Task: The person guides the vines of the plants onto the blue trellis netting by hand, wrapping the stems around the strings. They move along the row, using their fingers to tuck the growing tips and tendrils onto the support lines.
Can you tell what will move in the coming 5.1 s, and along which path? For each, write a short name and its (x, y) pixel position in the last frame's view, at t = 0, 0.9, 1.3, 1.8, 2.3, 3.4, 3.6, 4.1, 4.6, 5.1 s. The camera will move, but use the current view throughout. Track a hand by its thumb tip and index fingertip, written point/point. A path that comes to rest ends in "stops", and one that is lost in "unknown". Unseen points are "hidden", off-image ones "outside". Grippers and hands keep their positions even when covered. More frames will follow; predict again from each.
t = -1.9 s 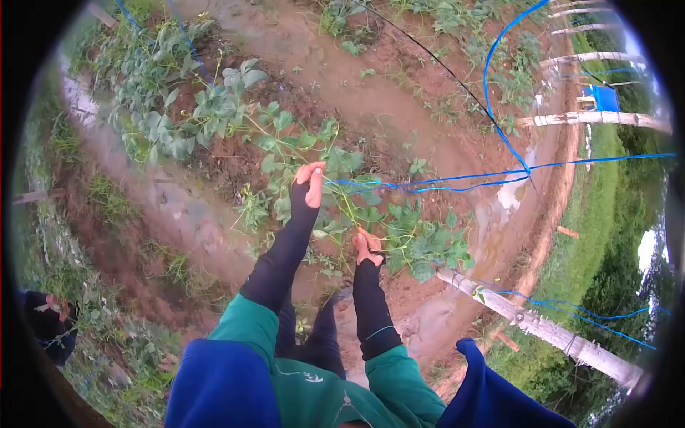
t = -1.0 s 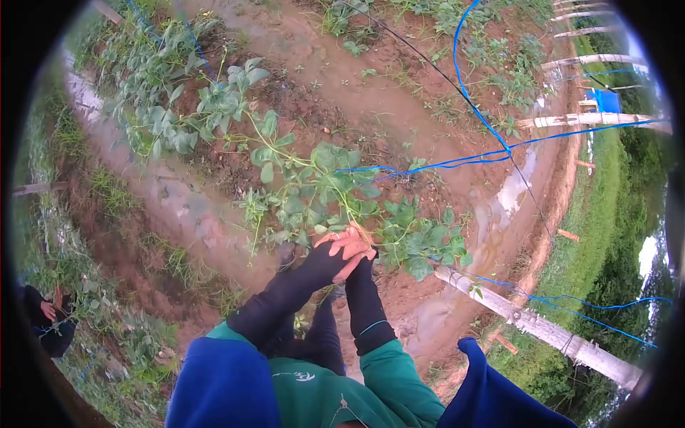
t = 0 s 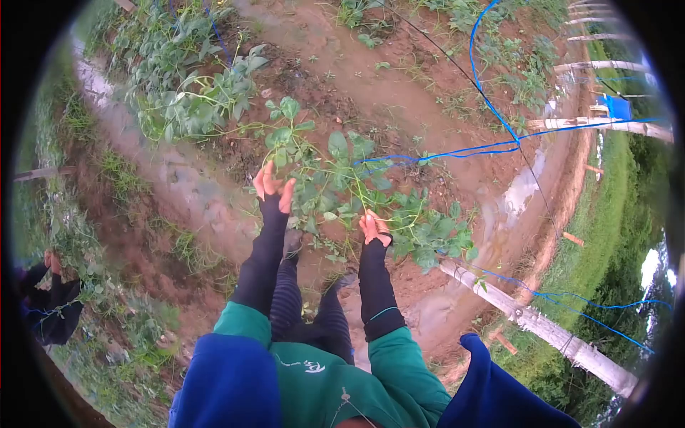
leafy green bean vine: (337, 184) (341, 164) (351, 148) (349, 155) (357, 172) (353, 168) (352, 166) (367, 196) (345, 198) (341, 193)
blue trellis string: (476, 149) (476, 149) (469, 151) (459, 156) (465, 144) (466, 135) (474, 137) (468, 138) (499, 176) (462, 107)
left hand: (293, 182)/(275, 164) (383, 170)/(389, 167) (387, 170)/(392, 170) (349, 177)/(352, 176) (371, 221)/(383, 213) (369, 173)/(362, 167) (355, 197)/(356, 189) (429, 304)/(463, 298) (450, 102)/(429, 75) unknown
right hand: (369, 216)/(370, 210) (401, 208)/(398, 203) (398, 188)/(398, 183) (397, 184)/(397, 177) (379, 215)/(384, 202) (363, 173)/(353, 170) (363, 197)/(358, 182) (393, 216)/(384, 201) (386, 213)/(372, 205) (381, 207)/(372, 202)

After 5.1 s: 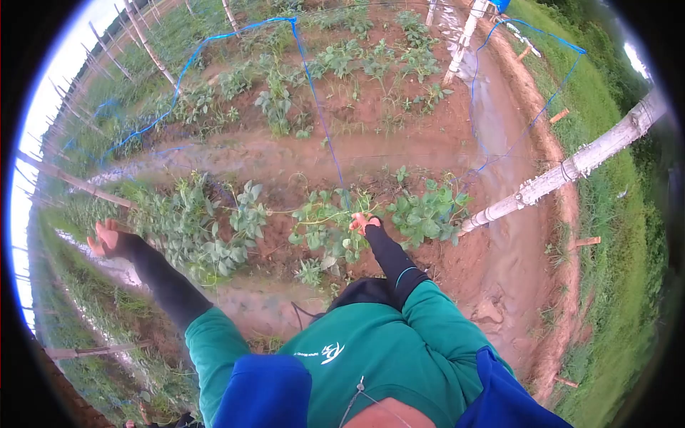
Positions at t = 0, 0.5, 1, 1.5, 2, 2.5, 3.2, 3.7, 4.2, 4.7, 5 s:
leafy green bean vine: (332, 223) (344, 228) (340, 226) (325, 212) (343, 226) (340, 236) (341, 236) (332, 222) (359, 222) (334, 214) (334, 214)
blue trellis string: (327, 139) (329, 138) (327, 134) (328, 129) (324, 119) (320, 102) (317, 96) (305, 85) (318, 113) stops
left hand: (104, 218)/(98, 229) (346, 203)/(348, 217) (340, 208)/(339, 206) (361, 211)/(367, 200) (336, 191)/(336, 190) (343, 192)/(349, 186) (355, 181)/(361, 175) (323, 161)/(322, 157) (401, 173)/(404, 171) (429, 188)/(428, 184) (447, 195)/(450, 195)
right hand: (356, 213)/(353, 216) (350, 220)/(349, 219) (347, 221)/(346, 213) (357, 204)/(351, 193) (347, 193)/(343, 200) (348, 187)/(348, 180) (342, 178)/(339, 163) (333, 161)/(329, 159) (401, 237)/(403, 228) (450, 277)/(450, 271) (451, 285)/(450, 281)

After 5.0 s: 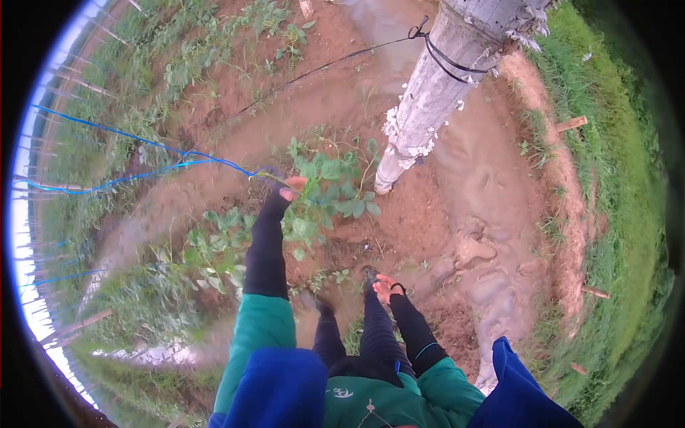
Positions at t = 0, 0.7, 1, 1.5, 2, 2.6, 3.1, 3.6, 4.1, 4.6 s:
bushy green bean vine: (324, 187) (312, 199) (310, 205) (321, 216) (302, 210) (292, 208) (297, 204) (299, 221) (293, 213) (291, 222)
blue trellis string: (177, 151) (177, 151) (177, 151) (177, 151) (177, 151) (282, 110) (273, 93) (255, 107) (248, 120) (234, 136)
left hand: (295, 189)/(304, 182) (308, 234)/(314, 240) (315, 241)/(308, 231) (296, 281)/(288, 264) (298, 251)/(299, 238) (291, 220)/(293, 216) (233, 200)/(238, 198) (253, 226)/(258, 215) (264, 246)/(261, 242) (320, 259)/(323, 244)
right hand: (376, 282)/(377, 274) (333, 164)/(330, 162) (320, 158)/(318, 157) (346, 221)/(344, 215) (303, 256)/(292, 250) (319, 218)/(318, 208) (276, 184)/(273, 181) (277, 222)/(270, 216) (290, 230)/(270, 211) (303, 238)/(300, 227)

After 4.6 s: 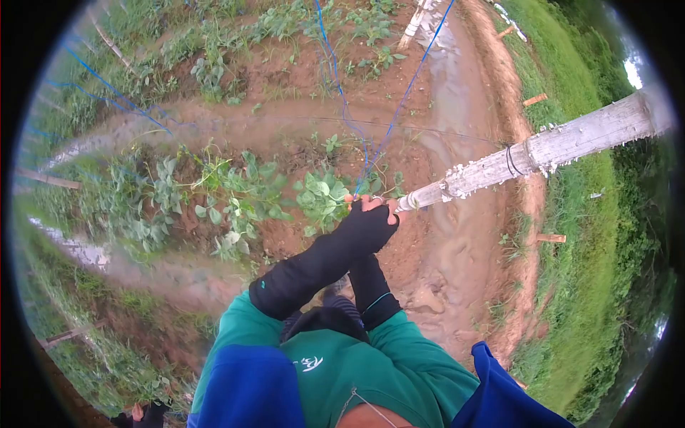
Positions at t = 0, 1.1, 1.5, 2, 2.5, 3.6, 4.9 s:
bushy green bean vine: (326, 198) (327, 203) (325, 203) (340, 208) (349, 211) (353, 213) (355, 209)
blue trellis string: (394, 123) (390, 112) (389, 114) (389, 113) (389, 107) (390, 95) (400, 70)
left hand: (390, 224)/(396, 216) (229, 161)/(243, 159) (231, 222)/(233, 217) (323, 191)/(328, 187) (365, 164)/(369, 156) (371, 185)/(377, 178) (371, 151)/(369, 146)
right hand: (361, 210)/(360, 202) (347, 198)/(340, 198) (353, 198)/(347, 196) (357, 203)/(353, 198) (375, 183)/(376, 175) (370, 182)/(373, 167) (377, 159)/(373, 153)

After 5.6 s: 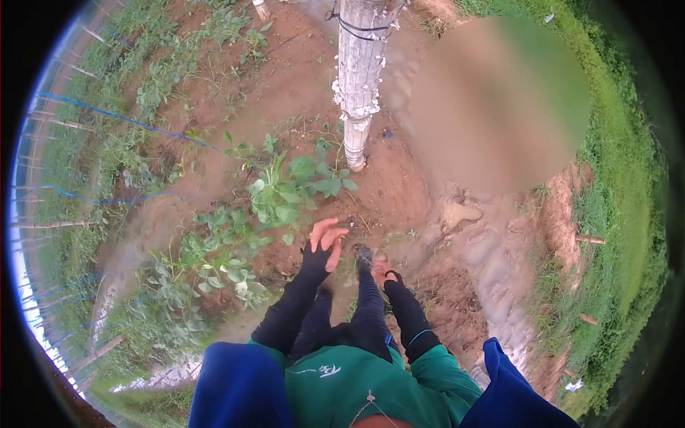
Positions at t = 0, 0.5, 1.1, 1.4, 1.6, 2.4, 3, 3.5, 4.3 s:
bushy green bean vine: (287, 187) (279, 191) (271, 194) (268, 195) (274, 196) (277, 193) (289, 189) (297, 193) (268, 198)
blue trellis string: (134, 122) (134, 122) (134, 122) (134, 122) (134, 122) (134, 122) (217, 63) (193, 87) (134, 132)
left hand: (332, 237)/(339, 226) (340, 189)/(337, 181) (332, 211)/(334, 201) (317, 220)/(316, 217) (312, 219)/(311, 214) (313, 223)/(315, 212) (233, 181)/(229, 174) (249, 185)/(250, 180) (273, 227)/(271, 218)
right hand: (370, 273)/(373, 262) (372, 297)/(375, 291) (371, 268)/(373, 261) (348, 202)/(354, 207) (335, 207)/(338, 199) (325, 213)/(326, 205) (287, 154)/(285, 153) (278, 184)/(278, 184) (284, 204)/(280, 190)

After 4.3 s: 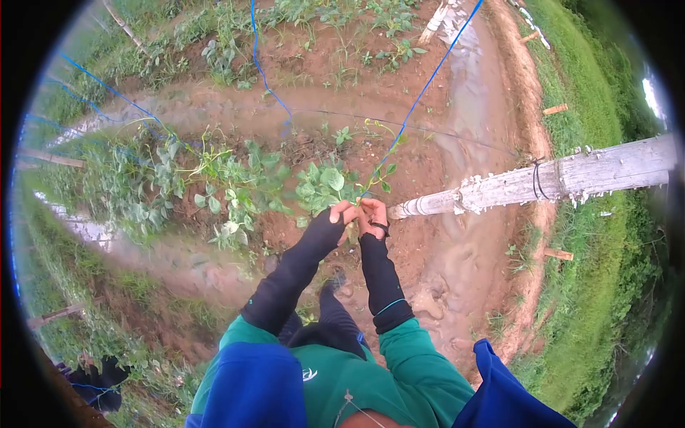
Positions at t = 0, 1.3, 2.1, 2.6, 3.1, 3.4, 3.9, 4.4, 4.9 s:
leafy green bean vine: (238, 184) (238, 184) (238, 184) (238, 184) (237, 178) (233, 177) (238, 188) (244, 185) (254, 187)
blue trellis string: (423, 91) (429, 77) (440, 71) (439, 103) stops
left hand: (349, 225)/(355, 217) (378, 222)/(386, 217) (410, 218)/(416, 204) (199, 228)/(189, 216) (191, 185)/(186, 172) (199, 192)/(200, 186) (195, 205)/(194, 199) (212, 189)/(209, 181) (224, 189)/(223, 187)
right hand: (357, 210)/(363, 197) (368, 211)/(369, 201) (385, 209)/(384, 199) (285, 266)/(287, 254) (209, 211)/(219, 196) (205, 205)/(212, 193) (219, 219)/(220, 215) (219, 226)/(222, 221) (238, 239)/(241, 237)

